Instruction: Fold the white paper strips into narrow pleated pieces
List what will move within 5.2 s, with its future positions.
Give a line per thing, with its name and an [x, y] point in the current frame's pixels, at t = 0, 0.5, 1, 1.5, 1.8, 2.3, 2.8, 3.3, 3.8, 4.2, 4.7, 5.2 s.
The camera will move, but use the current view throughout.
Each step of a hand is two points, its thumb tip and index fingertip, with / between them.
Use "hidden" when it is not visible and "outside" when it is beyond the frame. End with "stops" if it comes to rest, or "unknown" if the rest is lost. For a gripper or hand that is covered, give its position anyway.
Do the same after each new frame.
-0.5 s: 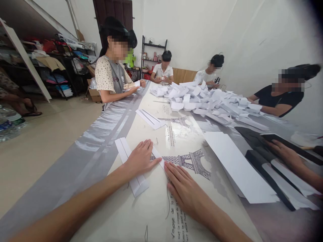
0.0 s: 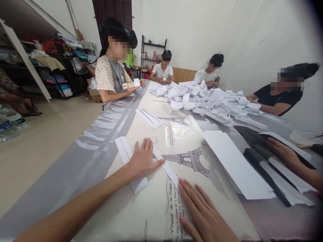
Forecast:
folded white paper strip: [171, 173] [172, 173] [171, 174] [170, 175] [170, 174] [168, 174] [168, 173] [168, 175] [160, 152] [157, 151] [153, 148] [153, 156]
right hand: [181, 216]/[181, 186] [193, 205]/[185, 184] [187, 201]/[177, 187] [190, 207]/[177, 192] [192, 215]/[178, 197] [192, 216]/[183, 199] [189, 214]/[182, 204] [171, 175]/[172, 175] [171, 153]/[166, 155] [165, 153]/[161, 153] [171, 153]/[179, 165] [161, 160]/[164, 171]

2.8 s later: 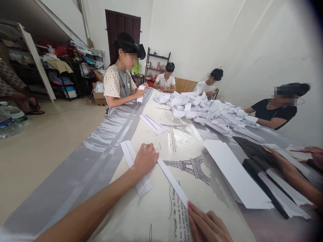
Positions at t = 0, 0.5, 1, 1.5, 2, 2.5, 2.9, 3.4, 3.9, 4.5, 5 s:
folded white paper strip: [172, 179] [172, 180] [164, 157] [163, 156] [159, 153] [159, 161] [160, 157] [156, 154] [154, 156] [164, 154] [159, 160]
left hand: [158, 152]/[154, 154] [158, 153]/[154, 154] [154, 155]/[157, 154] [154, 155]/[158, 158] [146, 144]/[145, 146] [142, 134]/[143, 138] [142, 135]/[143, 136] [137, 132]/[137, 137] [136, 129]/[131, 140] [137, 147]/[140, 148] [145, 149]/[147, 141]
right hand: [192, 221]/[185, 210] [175, 180]/[176, 180] [175, 159]/[171, 161] [170, 159]/[166, 158] [176, 159]/[184, 171] [166, 165]/[169, 176] [172, 158]/[169, 171] [172, 158]/[178, 172] [168, 167]/[174, 173] [169, 168]/[171, 147] [163, 175]/[157, 164]

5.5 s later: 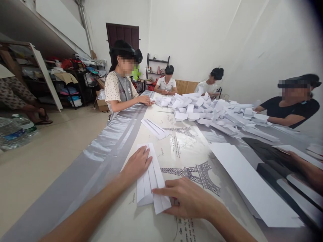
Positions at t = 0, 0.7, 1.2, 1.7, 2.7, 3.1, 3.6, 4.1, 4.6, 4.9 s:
left hand: [150, 156]/[151, 150] [152, 158]/[151, 151] [152, 158]/[151, 151] [152, 158]/[151, 151] [152, 158]/[152, 151] [152, 158]/[152, 151] [152, 158]/[151, 151] [152, 158]/[152, 152] [159, 180]/[163, 163] [157, 195]/[165, 169]
right hand: [164, 214]/[154, 195] [159, 210]/[159, 211] [157, 208]/[155, 209] [156, 207]/[152, 212] [155, 197]/[156, 203] [155, 196]/[155, 204] [154, 200]/[153, 192] [159, 199]/[159, 203] [160, 227]/[155, 202] [160, 228]/[156, 202]

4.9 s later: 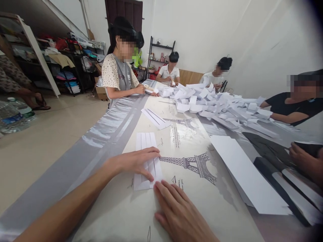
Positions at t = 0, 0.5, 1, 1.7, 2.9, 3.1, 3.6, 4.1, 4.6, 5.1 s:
folded white paper strip: [154, 161] [154, 161] [154, 158] [154, 159] [148, 147] [149, 144] [158, 143] [144, 151] [151, 152] [146, 145]
left hand: [155, 181]/[163, 158] [154, 174]/[157, 165] [156, 188]/[147, 175] [154, 191]/[147, 174] [154, 163]/[153, 164] [152, 164]/[154, 162] [159, 156]/[159, 157] [148, 157]/[154, 158] [136, 143]/[138, 145] [128, 135]/[134, 130]
right hand: [156, 210]/[154, 187] [159, 209]/[153, 189] [160, 207]/[152, 188] [160, 205]/[151, 189] [162, 167]/[158, 166] [161, 164]/[155, 159] [164, 159]/[161, 152] [165, 167]/[163, 168] [169, 153]/[165, 144] [160, 156]/[150, 149]

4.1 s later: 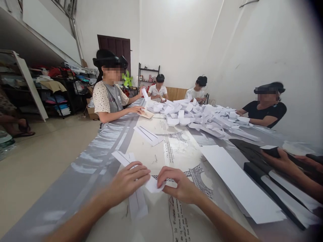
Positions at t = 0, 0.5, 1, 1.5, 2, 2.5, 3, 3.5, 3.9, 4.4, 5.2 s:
folded white paper strip: [139, 172] [147, 172] [142, 164] [139, 143] [142, 138] stops
wide white paper sheet: hidden hidden hidden hidden hidden [226, 169] [195, 166] [167, 195] [166, 191] [163, 191] [162, 192]
left hand: [143, 179]/[150, 179] [130, 164]/[133, 166] [123, 157]/[129, 150] [137, 173]/[137, 173] [137, 173]/[136, 176] [138, 173]/[139, 175] [141, 173]/[143, 166] [144, 175]/[147, 167] [146, 181]/[149, 171] [146, 181]/[150, 172] [146, 179]/[145, 172]
right hand: [161, 187]/[159, 188] [164, 171]/[159, 162] [156, 175]/[145, 169] [148, 153]/[147, 153] [182, 157]/[185, 149] [219, 166]/[221, 172] [193, 145]/[194, 151] [161, 169]/[160, 162] [167, 175]/[165, 169] [155, 186]/[150, 171] [150, 195]/[146, 171]

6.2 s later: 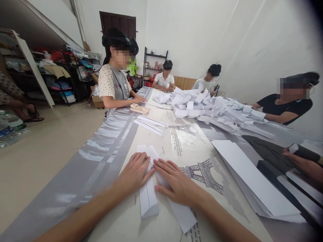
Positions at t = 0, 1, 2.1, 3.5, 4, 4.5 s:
left hand: [154, 168]/[153, 163] [155, 167]/[153, 159] [156, 166]/[155, 155] [157, 165]/[159, 154] stops
right hand: [156, 189]/[151, 163] [164, 175]/[155, 164] [165, 180]/[157, 165] [196, 230]/[183, 211] unknown

